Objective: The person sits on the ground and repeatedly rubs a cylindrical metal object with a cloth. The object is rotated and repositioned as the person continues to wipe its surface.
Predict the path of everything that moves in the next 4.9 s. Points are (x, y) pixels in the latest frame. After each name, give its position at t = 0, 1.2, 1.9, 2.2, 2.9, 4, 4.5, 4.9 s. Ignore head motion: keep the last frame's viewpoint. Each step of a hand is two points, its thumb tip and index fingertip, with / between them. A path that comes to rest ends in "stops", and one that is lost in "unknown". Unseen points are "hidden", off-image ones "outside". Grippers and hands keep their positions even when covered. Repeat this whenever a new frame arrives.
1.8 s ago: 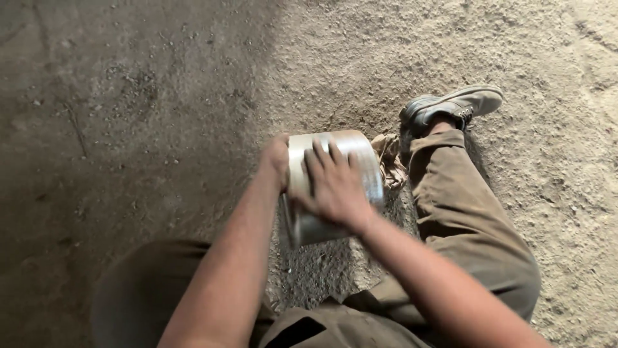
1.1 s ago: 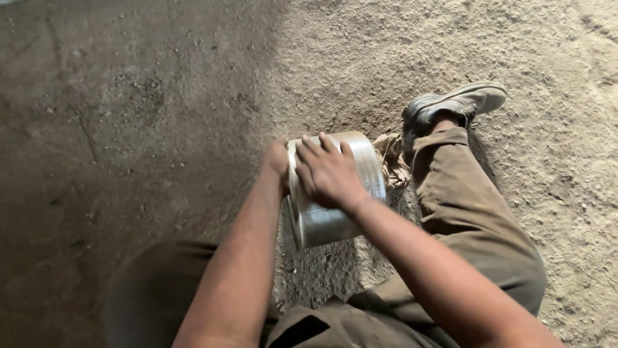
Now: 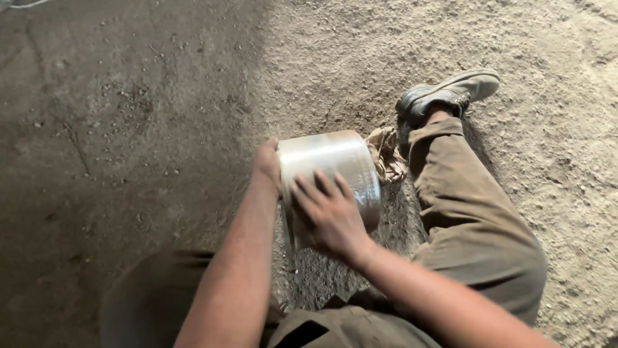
small brown abrasive cloth: (315, 195) (314, 188) (302, 155) (321, 193) (307, 152) (318, 161) (337, 150) (337, 147)
left hand: (275, 137)/(298, 141) (281, 139)/(292, 146) (280, 137)/(285, 144) (280, 137)/(282, 143) (280, 138)/(284, 145) (281, 134)/(282, 138) (282, 135)/(281, 139) (284, 140)/(280, 145)
right hand: (305, 216)/(294, 183) (306, 207)/(297, 176) (281, 186)/(299, 139) (301, 233)/(316, 180) (288, 177)/(305, 138) (294, 186)/(312, 142) (314, 174)/(336, 138) (317, 160)/(338, 127)

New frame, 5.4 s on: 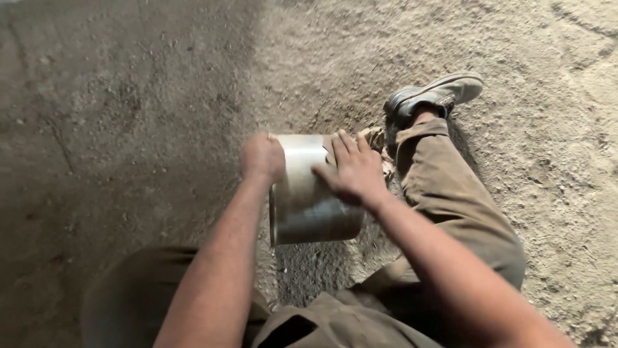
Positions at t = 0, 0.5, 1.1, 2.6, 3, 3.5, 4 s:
small brown abrasive cloth: (333, 150) (341, 158) (336, 147) (330, 156) (339, 192) (338, 196) (336, 206)
right hand: (315, 169)/(337, 136) (318, 175)/(341, 139) (319, 157)/(340, 133) (313, 176)/(335, 139) (317, 226)/(340, 174) (315, 231)/(338, 177) (312, 238)/(335, 183)

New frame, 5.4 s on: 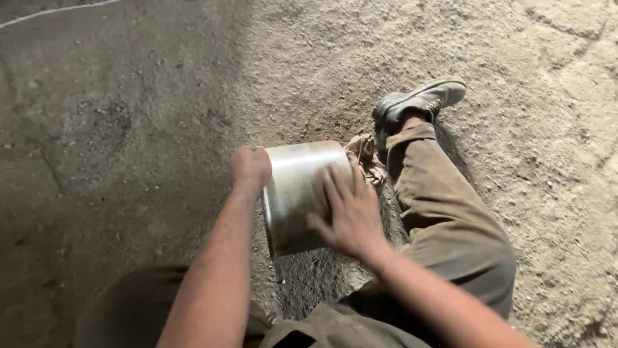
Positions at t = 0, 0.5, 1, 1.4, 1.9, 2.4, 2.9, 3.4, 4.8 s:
small brown abrasive cloth: (325, 189) (335, 193) (333, 183) (326, 161) (319, 163) (313, 167) (299, 175) (287, 184) (317, 185)
left hand: (259, 151)/(255, 155) (262, 154)/(257, 159) (258, 151)/(256, 154) (259, 151)/(258, 154) (261, 152)/(259, 155) (264, 151)/(261, 154) (265, 148)/(266, 150) (265, 146)/(267, 149) (261, 152)/(258, 158)
right hand: (310, 217)/(331, 170) (316, 219)/(338, 173) (317, 207)/(336, 167) (309, 175)/(331, 142) (304, 174)/(323, 143) (294, 184)/(316, 151) (279, 200)/(306, 153) (270, 214)/(293, 159) (301, 217)/(325, 167)

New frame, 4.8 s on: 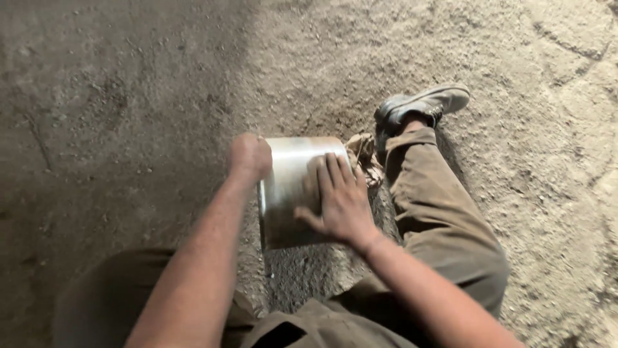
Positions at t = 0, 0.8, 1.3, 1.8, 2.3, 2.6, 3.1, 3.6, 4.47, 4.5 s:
small brown abrasive cloth: (317, 178) (324, 186) (326, 178) (323, 165) (318, 154) (325, 180) (330, 195) (337, 199) (346, 185) (346, 185)
left hand: (261, 143)/(258, 149) (256, 139)/(253, 144) (259, 139)/(255, 146) (259, 139)/(257, 144) (260, 138)/(259, 145) (263, 142)/(261, 149) (265, 142)/(262, 148) (265, 140)/(259, 143) (323, 164)/(303, 148) (323, 161)/(302, 144)
right hand: (300, 208)/(325, 160) (308, 217)/(335, 165) (310, 198)/(333, 155) (306, 181)/(327, 141) (302, 167)/(323, 136) (309, 201)/(329, 161) (312, 222)/(337, 173) (320, 220)/(343, 175) (334, 195)/(352, 167) (334, 195)/(353, 167)

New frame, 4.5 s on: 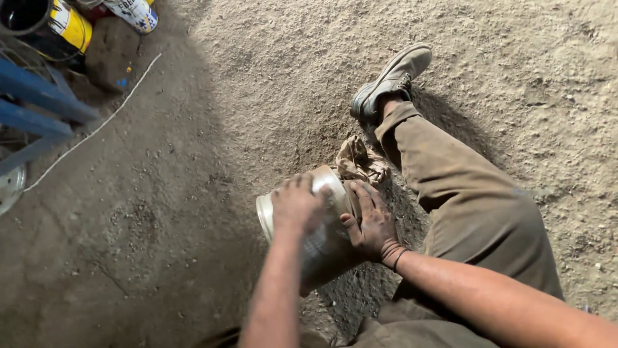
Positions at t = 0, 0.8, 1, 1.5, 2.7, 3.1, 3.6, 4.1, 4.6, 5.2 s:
cylindrical metal pot: (314, 229) (314, 217) (314, 221) (323, 221) (318, 214) stops
small brown abrasive cloth: (352, 201) (356, 200) (357, 197) (365, 196) (351, 188) (349, 181) (346, 179) (344, 176) (342, 191) (351, 206)
left hand: (325, 184)/(304, 172) (349, 194)/(333, 178) (276, 188)/(259, 182) (276, 192)/(282, 193) (270, 188)/(271, 189) (269, 186)/(273, 187) (271, 181)/(270, 191) stops
right hand: (343, 214)/(356, 182) (341, 213)/(353, 183) (345, 201)/(359, 177) (353, 205)/(361, 178) (345, 202)/(355, 166) (339, 195)/(347, 162) (335, 193)/(349, 160) (332, 188)/(347, 156) (329, 202)/(343, 169) (332, 217)/(347, 184)

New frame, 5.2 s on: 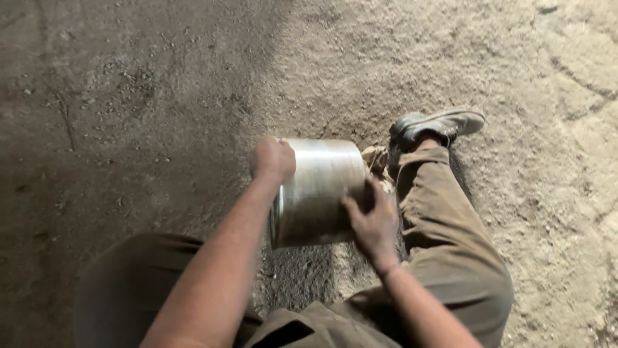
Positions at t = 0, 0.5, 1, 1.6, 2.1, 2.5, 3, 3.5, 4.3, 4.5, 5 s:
small brown abrasive cloth: (366, 197) (364, 184) (363, 180) (360, 161) (365, 159) (365, 174) (366, 169) (365, 164) (370, 198) (365, 166) (368, 175)
right hand: (345, 201)/(369, 176) (348, 193)/(371, 168) (349, 188)/(372, 166) (347, 164)/(370, 146) (352, 160)/(375, 145) (352, 181)/(372, 165) (352, 172)/(371, 159) (350, 167)/(369, 154) (353, 191)/(371, 179) (351, 169)/(369, 157) (352, 179)/(368, 167)

